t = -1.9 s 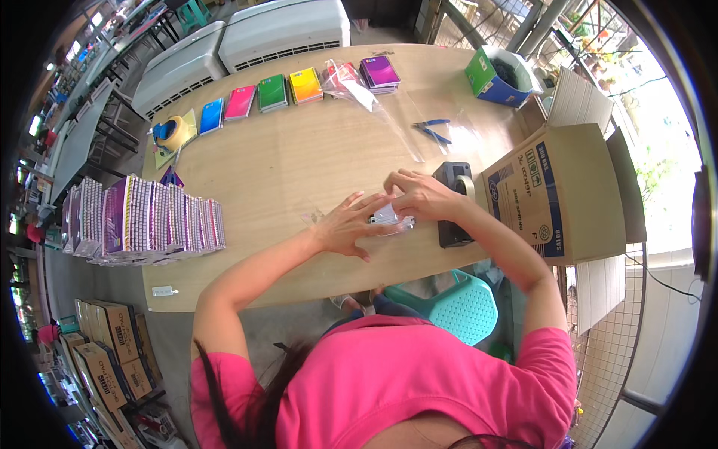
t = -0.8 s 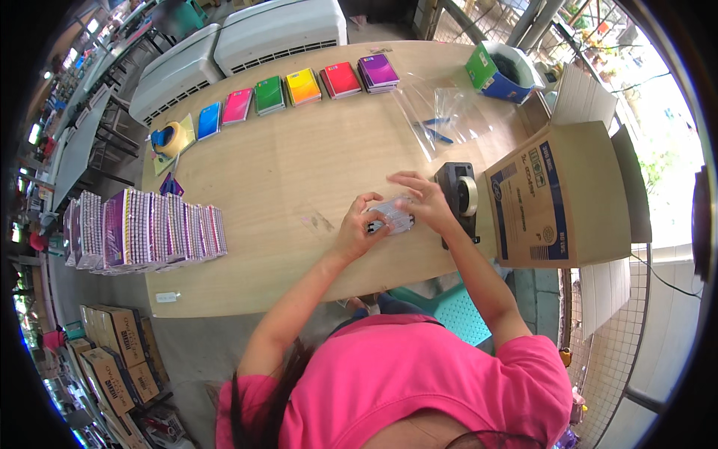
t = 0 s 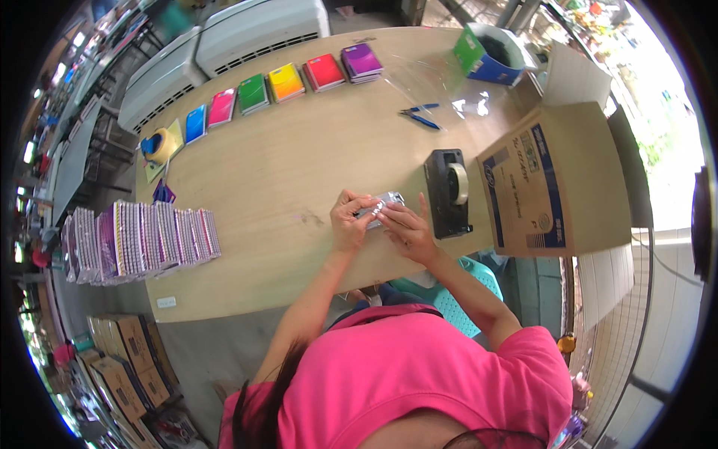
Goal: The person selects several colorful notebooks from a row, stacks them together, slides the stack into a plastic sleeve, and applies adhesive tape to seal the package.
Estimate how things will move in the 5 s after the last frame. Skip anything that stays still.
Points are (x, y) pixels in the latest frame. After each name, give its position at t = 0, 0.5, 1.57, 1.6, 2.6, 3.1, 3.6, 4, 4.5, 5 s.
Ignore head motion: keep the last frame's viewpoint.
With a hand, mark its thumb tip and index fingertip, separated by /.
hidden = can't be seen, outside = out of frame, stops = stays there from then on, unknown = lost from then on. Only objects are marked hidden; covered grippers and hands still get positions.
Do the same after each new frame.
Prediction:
plastic-wrapped notebook pack: (381, 210) (381, 208) (386, 221) (383, 230) (94, 250) (79, 256) hidden hidden hidden hidden
clear plastic wrapping sheet: (432, 90) (432, 90) (432, 90) (432, 90) (432, 90) (432, 90) (466, 82) (422, 69) (348, 221) (338, 236)
left hand: (373, 213)/(378, 202) (370, 208)/(373, 203) (383, 238)/(376, 188) (384, 244)/(381, 196) (80, 262)/(74, 257) (198, 301)/(182, 265) (313, 217)/(304, 198) (356, 110)/(331, 96) (331, 267)/(329, 263) (346, 302)/(345, 272)
right hand: (390, 233)/(383, 221) (468, 219)/(468, 225) (413, 218)/(407, 223) (416, 215)/(407, 219) (97, 222)/(107, 176) (340, 152)/(358, 117) (490, 89)/(506, 95) (420, 99)/(415, 94) (399, 230)/(393, 215) (378, 267)/(386, 217)

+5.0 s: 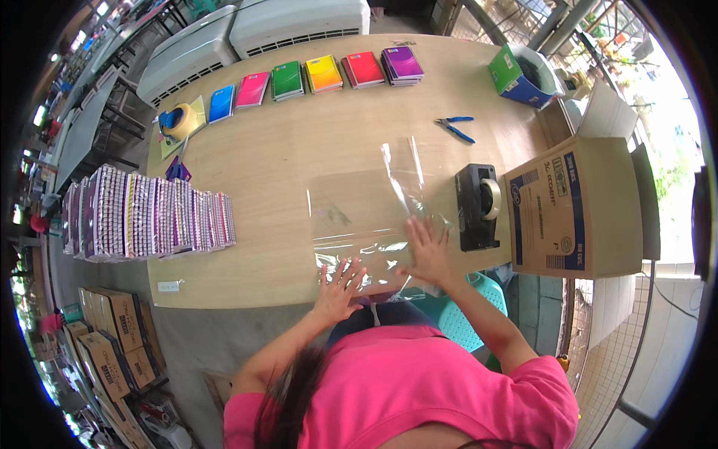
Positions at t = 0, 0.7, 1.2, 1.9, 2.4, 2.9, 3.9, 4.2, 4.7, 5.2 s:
clear plastic wrapping sheet: (406, 180) (397, 193) (414, 158) (428, 129) (399, 86) stops
blue-handled pliers: (454, 127) (454, 127) (451, 126) (429, 105) stops
blue spiral notebook: (221, 103) (221, 103) (221, 103) (221, 103) (222, 112) (241, 110) (312, 128) (336, 127) hidden hidden
green spiral notebook: (286, 80) (286, 80) (286, 80) (286, 80) (286, 80) (286, 89) (288, 119) (311, 118) (275, 139) (290, 127)
left hand: (361, 303)/(364, 272) (307, 273)/(318, 267) (388, 212)/(395, 180) (259, 105)/(255, 104) (218, 119)/(226, 104) (226, 113)/(229, 113) (281, 121)/(284, 114) (305, 119)/(304, 113) (267, 141)/(263, 134) (282, 127)/(280, 123)
right hand: (399, 271)/(412, 222) (425, 253)/(419, 244) (454, 132)/(461, 124) (444, 134)/(458, 137) (352, 96)/(367, 92) (282, 87)/(271, 89) (397, 45)/(401, 47) (368, 68)/(377, 66) (303, 75)/(314, 67) (322, 63)/(330, 60)

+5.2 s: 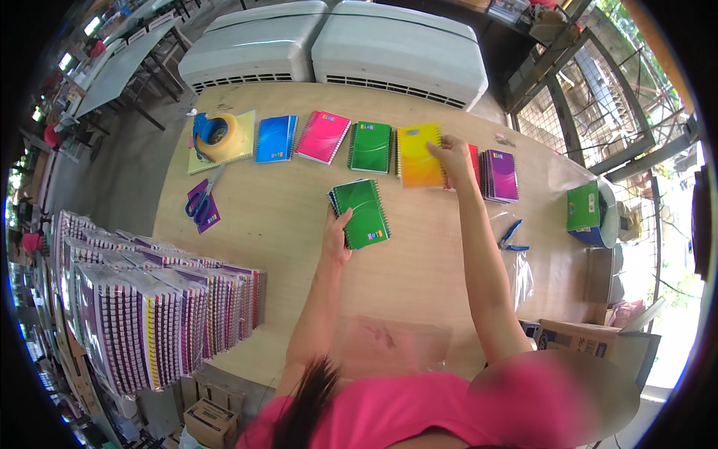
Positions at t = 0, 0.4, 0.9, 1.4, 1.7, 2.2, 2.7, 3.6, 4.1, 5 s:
green spiral notebook: (360, 213) (402, 221) (366, 217) hidden hidden hidden hidden hidden hidden hidden
yellow spiral notebook: (421, 156) (376, 222) (390, 221) (413, 258) (372, 257) (399, 263) (404, 260) (413, 263) (410, 249) (400, 242)
red spiral notebook: (473, 163) (461, 164) (431, 197) (392, 238) (345, 238) (391, 263) hidden hidden hidden hidden
pink spiral notebook: (323, 136) (323, 136) (323, 136) (323, 136) (314, 138) (381, 227) (384, 237) (391, 239) (381, 239) (377, 247)
left hand: (350, 208)/(346, 194) (368, 217)/(367, 202) (387, 217)/(378, 199) (383, 237)/(387, 226) (343, 243)/(337, 227) (342, 231)/(374, 225) (373, 240)/(377, 232) (384, 245)/(383, 231) (378, 245)/(378, 225) (365, 241)/(374, 237)
right hand: (423, 145)/(430, 141) (465, 171)/(478, 166) (442, 197)/(440, 177) (382, 204)/(379, 185) (324, 138)/(342, 126) (398, 223)/(397, 204) (503, 188)/(507, 187) (491, 169)/(508, 164) (408, 209)/(414, 199) (434, 200)/(445, 182)

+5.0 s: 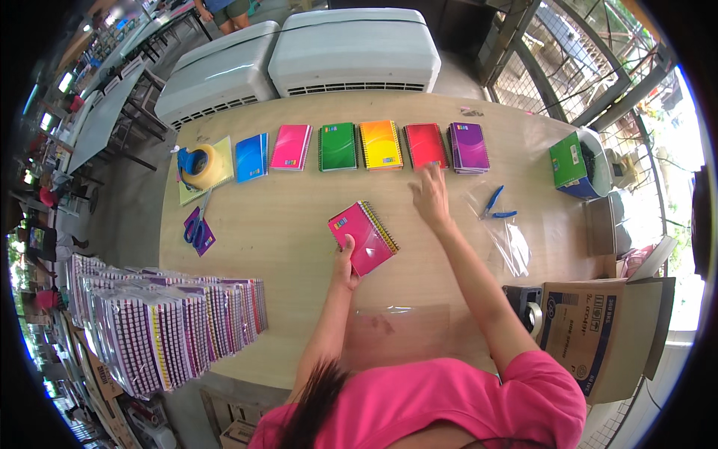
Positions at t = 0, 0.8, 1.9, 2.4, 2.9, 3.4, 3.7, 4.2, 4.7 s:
blue spiral notebook: hidden hidden hidden hidden hidden hidden (456, 359) (414, 326) (415, 326)
pink spiral notebook: (360, 238) hidden (403, 238) (399, 241) (413, 234) hidden hidden hidden hidden
red spiral notebook: (425, 145) (388, 222) (378, 235) (375, 234) (389, 231) (412, 236) hidden hidden hidden
purple spiral notebook: (469, 146) (469, 146) (458, 146) (453, 146) (504, 163) (434, 283) (426, 310) (412, 349) (412, 350)
left hand: (348, 234)/(358, 230) (361, 225)/(378, 216) (382, 238)/(380, 229) (380, 236)/(377, 226) (386, 232)/(390, 224) (432, 284)/(432, 266) (426, 364)/(457, 349) (409, 369)/(395, 313) (419, 359)/(402, 318)
right hand: (409, 184)/(416, 165) (415, 247)/(399, 235) (451, 144)/(468, 135) (448, 147)/(472, 137) (515, 163)/(507, 158) (438, 274)/(460, 247) (474, 345)/(449, 325) (406, 357)/(428, 305) (402, 347)/(429, 314)

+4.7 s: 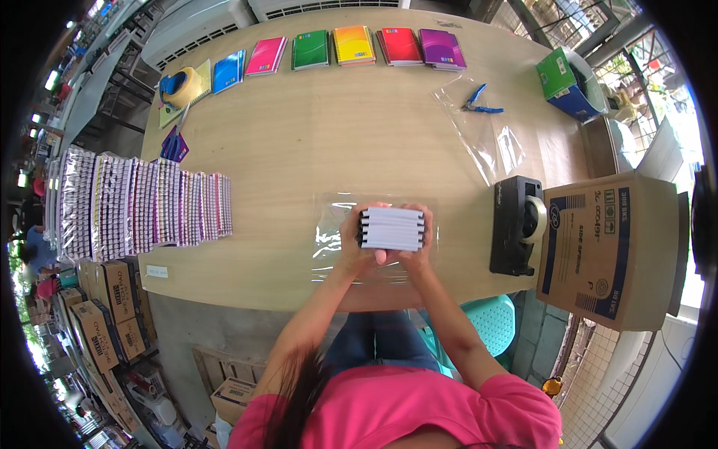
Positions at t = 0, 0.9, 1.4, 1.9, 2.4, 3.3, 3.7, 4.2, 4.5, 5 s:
clear plastic wrapping sheet: (376, 247) (370, 219) (372, 223) (378, 228) (378, 236) (381, 217) (381, 223) (383, 217) (378, 224) (379, 232)
blue spiral notebook: (393, 211) (382, 214) (377, 213) (377, 213) (377, 213) (378, 208) (379, 218) stops
left hand: (399, 252)/(378, 204) (347, 249)/(329, 167) (361, 278)/(360, 269) (368, 260)/(357, 255) (369, 246)/(367, 243) (397, 262)/(400, 224) (395, 271)/(398, 235) (395, 271)/(399, 237) (392, 270)/(396, 239) (399, 264)/(399, 228)
right hand: (381, 244)/(411, 205) (364, 221)/(373, 191) (396, 282)/(394, 267) (415, 265)/(418, 255) (397, 299)/(389, 278) (371, 171)/(384, 180) (383, 165)/(387, 165) (384, 150)/(385, 145) (387, 149)/(380, 146) (385, 190)/(381, 184)

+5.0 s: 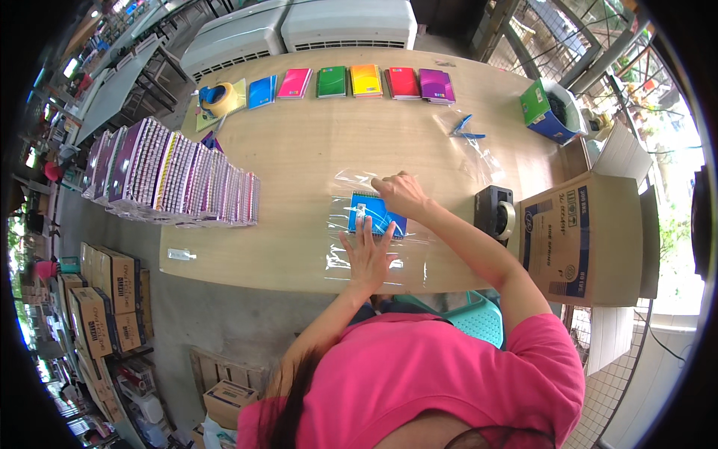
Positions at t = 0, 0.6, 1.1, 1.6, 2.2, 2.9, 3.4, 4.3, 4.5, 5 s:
clear plastic wrapping sheet: (378, 222) (377, 221) (378, 223) (383, 218) (388, 219) (380, 214) (382, 218) (382, 224) (381, 229) (402, 218)
blue spiral notebook: (377, 216) (377, 216) (371, 215) (383, 215) (386, 214) (377, 213) (383, 214) (382, 221) (381, 226) (406, 207)
left hand: (394, 257)/(394, 224) (390, 251)/(393, 217) (392, 243)/(384, 212) (355, 205)/(367, 197) (387, 239)/(390, 214) (397, 258)/(389, 217) (398, 261)/(395, 219) (371, 246)/(361, 238) (362, 237)/(360, 233) (413, 254)/(376, 212)
right hand: (384, 196)/(381, 190) (386, 185)/(383, 183) (380, 218)/(379, 217) (388, 233)/(381, 213) (397, 236)/(397, 226) (488, 272)/(486, 274) (373, 222)/(382, 211) (389, 217)/(388, 192) (400, 247)/(390, 202) (404, 240)/(421, 201)

